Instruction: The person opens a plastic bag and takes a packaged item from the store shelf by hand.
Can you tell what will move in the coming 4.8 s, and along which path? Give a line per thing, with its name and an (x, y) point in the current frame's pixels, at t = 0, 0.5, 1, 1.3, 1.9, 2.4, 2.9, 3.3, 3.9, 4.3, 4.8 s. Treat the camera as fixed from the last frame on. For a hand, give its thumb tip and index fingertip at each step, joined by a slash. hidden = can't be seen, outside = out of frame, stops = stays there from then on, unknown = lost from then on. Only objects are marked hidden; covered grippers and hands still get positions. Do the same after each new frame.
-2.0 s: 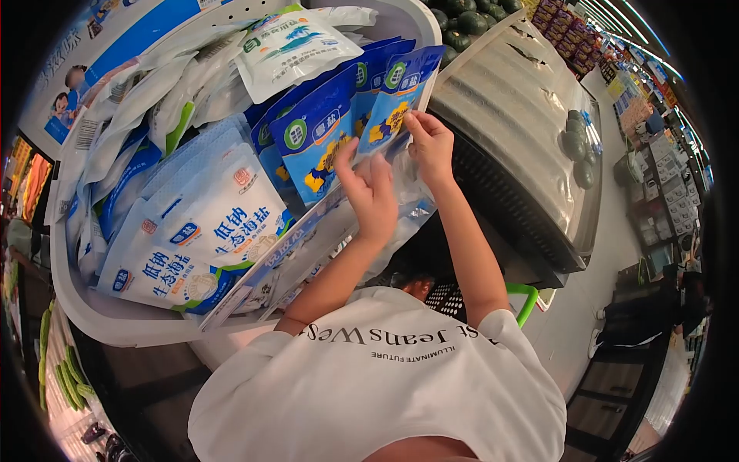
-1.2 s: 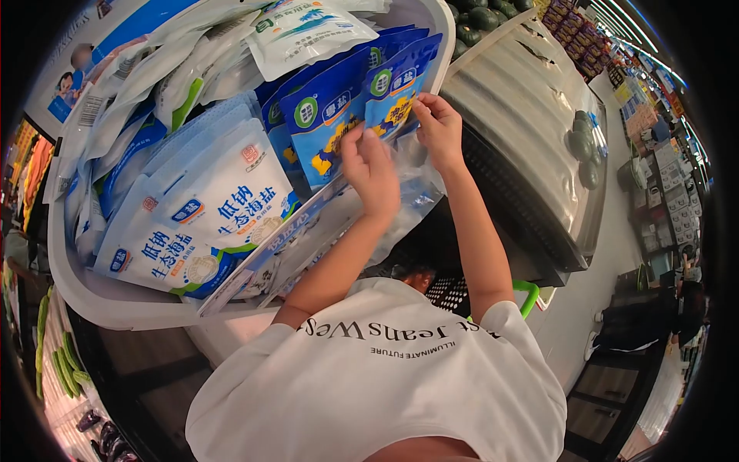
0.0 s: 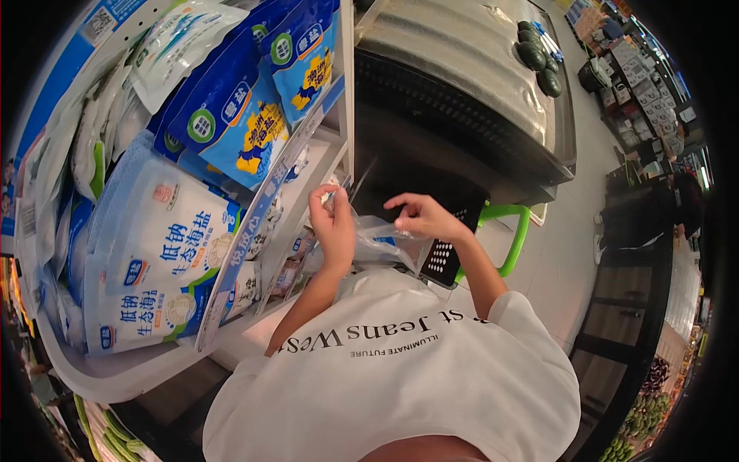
clear plastic bag: (372, 237) (415, 268) (415, 248) (406, 238) (422, 216) (407, 233) (393, 236) (392, 222) stops
black shopping basket with green handle: (433, 243) (433, 243) (466, 234) (459, 224) (462, 223) (460, 210) (452, 207) (456, 208) (473, 216) (484, 234) (514, 270)
left hand: (344, 191)/(339, 190) (433, 271)/(424, 254) (430, 222)/(425, 229) (421, 204)/(419, 211) (425, 203)/(425, 208) (401, 228)/(400, 229) (386, 241)/(385, 239) (399, 245)/(394, 239) (506, 270)/(503, 254) (528, 302)/(524, 287) (540, 344)/(540, 329)
right hand: (395, 225)/(388, 209) (425, 268)/(424, 266) (522, 245)/(541, 232) (508, 253)/(523, 241) (522, 269)/(535, 259) (525, 260)/(540, 252) (528, 253)/(541, 248) (529, 251)/(541, 248) (529, 258)/(545, 243) (528, 275)/(546, 258) (544, 322)/(565, 307)

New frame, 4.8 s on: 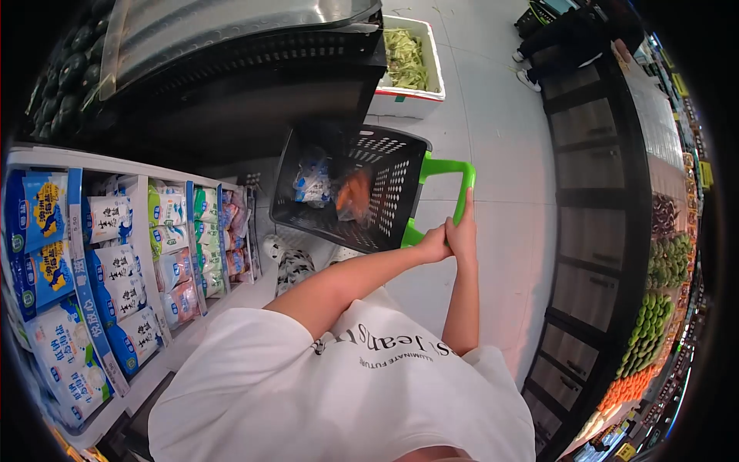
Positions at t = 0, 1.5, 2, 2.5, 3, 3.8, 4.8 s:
black shopping basket with green handle: (350, 185) (483, 152) (507, 104) (526, 64) (513, 31) outside outside
left hand: (461, 250)/(455, 230) (461, 195)/(463, 192) (508, 143)/(510, 144) (531, 87)/(529, 86) (531, 53)/(528, 52) outside outside
right hand: (453, 220)/(474, 190) (493, 210)/(490, 222) (536, 155)/(534, 163) (550, 92)/(549, 99) (542, 51)/(542, 57) outside/(510, 1) outside

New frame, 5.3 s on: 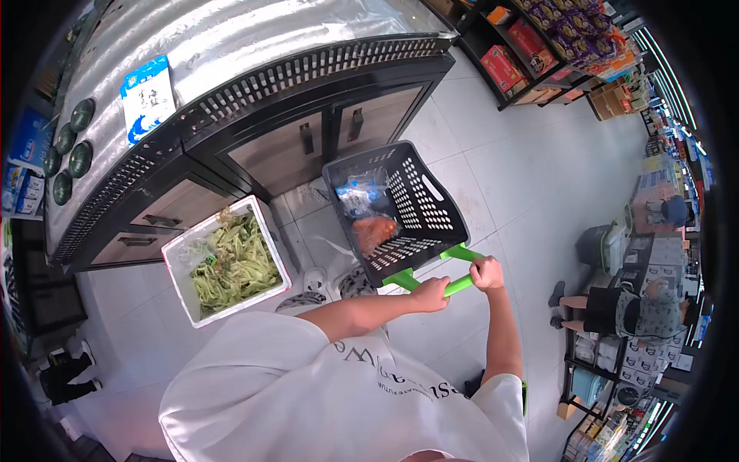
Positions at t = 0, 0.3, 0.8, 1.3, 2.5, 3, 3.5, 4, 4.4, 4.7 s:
clear plastic bag: (363, 195) (363, 195) (363, 195) (363, 195) (373, 195) (367, 180) (269, 74) outside (205, 14) (198, 10)
black shopping basket with green handle: (395, 211) (460, 170) (455, 128) (245, 81) stops
blue and white salt pouch: hidden hidden hidden hidden hidden (357, 142) (209, 52) (119, 7) (161, 20) (156, 11)
blue and white salt pouch: hidden hidden hidden hidden hidden (402, 145) (246, 5) hidden outside outside
left hand: (446, 297)/(445, 287) (456, 302)/(452, 287) (362, 212)/(357, 220) (357, 181)/(349, 189) (362, 192)/(365, 194) (317, 137)/(323, 143) (155, 54)/(150, 60) unknown
right hand: (471, 267)/(475, 270) (477, 265)/(481, 268) (480, 268)/(483, 268) (372, 192)/(381, 198) (367, 198)/(360, 201) (384, 177)/(389, 182) (273, 48)/(293, 51) outside (198, 2)/(200, 14) outside

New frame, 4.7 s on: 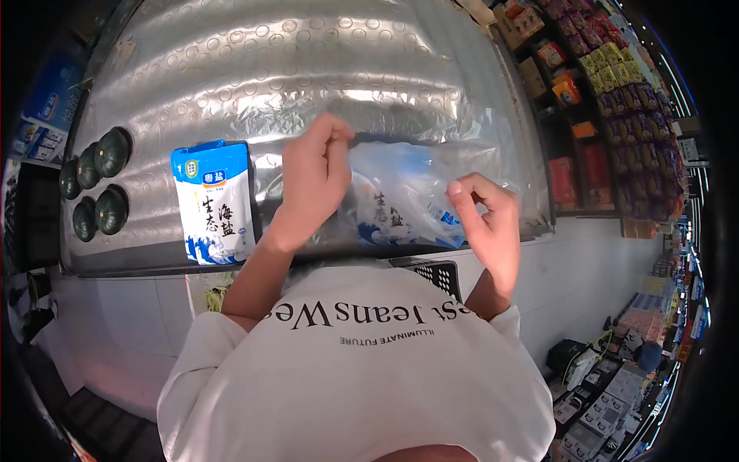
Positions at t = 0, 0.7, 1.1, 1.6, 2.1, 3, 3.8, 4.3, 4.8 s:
blue and white salt pouch: (390, 196) (402, 200) (407, 211) (461, 207) (371, 156) (306, 180) (295, 147) (267, 171) (281, 173)
left hand: (331, 142)/(346, 138) (411, 165)/(398, 133) (400, 157)/(401, 149) (388, 161)/(386, 141) (362, 197)/(374, 170) (288, 171)/(315, 168) (276, 155)/(294, 141) (229, 164)/(269, 145) (241, 164)/(272, 151)
right hand: (447, 192)/(448, 197) (422, 173)/(430, 153) (447, 194)/(449, 180) (521, 214)/(527, 201) (453, 120)/(452, 92) (291, 212)/(329, 124) (315, 209)/(323, 175) (279, 257)/(258, 247) (302, 222)/(311, 181)

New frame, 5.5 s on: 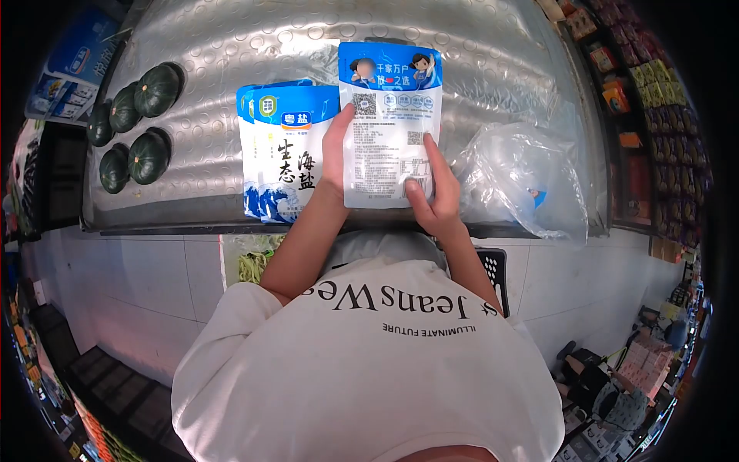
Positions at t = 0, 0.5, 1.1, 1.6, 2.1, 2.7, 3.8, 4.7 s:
blue and white salt pouch: (389, 126) (391, 127) (391, 127) (389, 127) (388, 127) (387, 127) (386, 130) (328, 131)
left hand: (340, 107)/(383, 99) (342, 107)/(388, 97) (341, 109)/(386, 101) (340, 110)/(385, 101) (340, 110)/(382, 102) (343, 111)/(381, 103) (334, 108)/(388, 101) (350, 179)/(333, 130)

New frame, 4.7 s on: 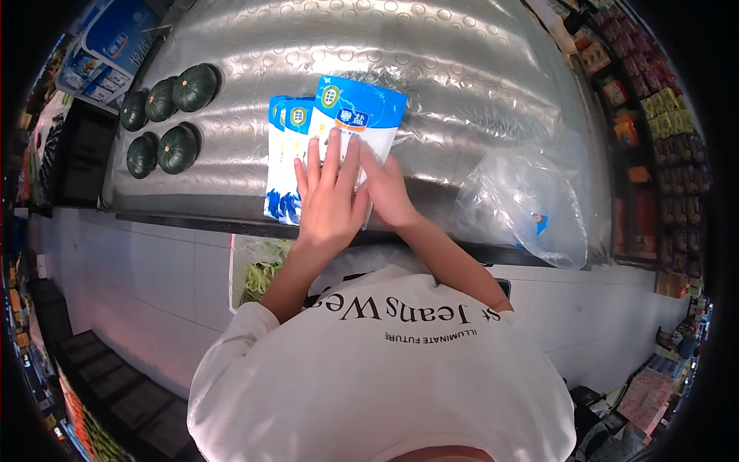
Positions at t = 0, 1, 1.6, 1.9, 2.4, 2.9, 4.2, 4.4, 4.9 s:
clear plastic bag: (522, 206) (522, 206) (504, 208) (509, 211) (509, 206) (512, 207) (483, 214) (484, 216) (573, 205)
blue and white salt pouch: (350, 144) (334, 160) (338, 164) stops
blue and white salt pouch: (531, 221) (531, 221) (525, 221) (537, 214) (520, 227) (536, 232) (532, 181) (545, 141) (527, 156)
left hand: (365, 187)/(354, 142) (362, 197)/(347, 161) (539, 253)/(543, 242) (526, 219)/(533, 197) (514, 217)/(540, 182) (527, 228)/(528, 180) (530, 150)/(532, 154) (528, 93)/(534, 96) (513, 101)/(519, 107)
right hand: (363, 147)/(347, 140) (419, 196)/(420, 168) (529, 232)/(534, 221) (543, 219)/(552, 210) (539, 227)/(538, 213) (558, 235)/(557, 225) (518, 226)/(524, 232) (511, 236)/(514, 239) (591, 211)/(592, 195)

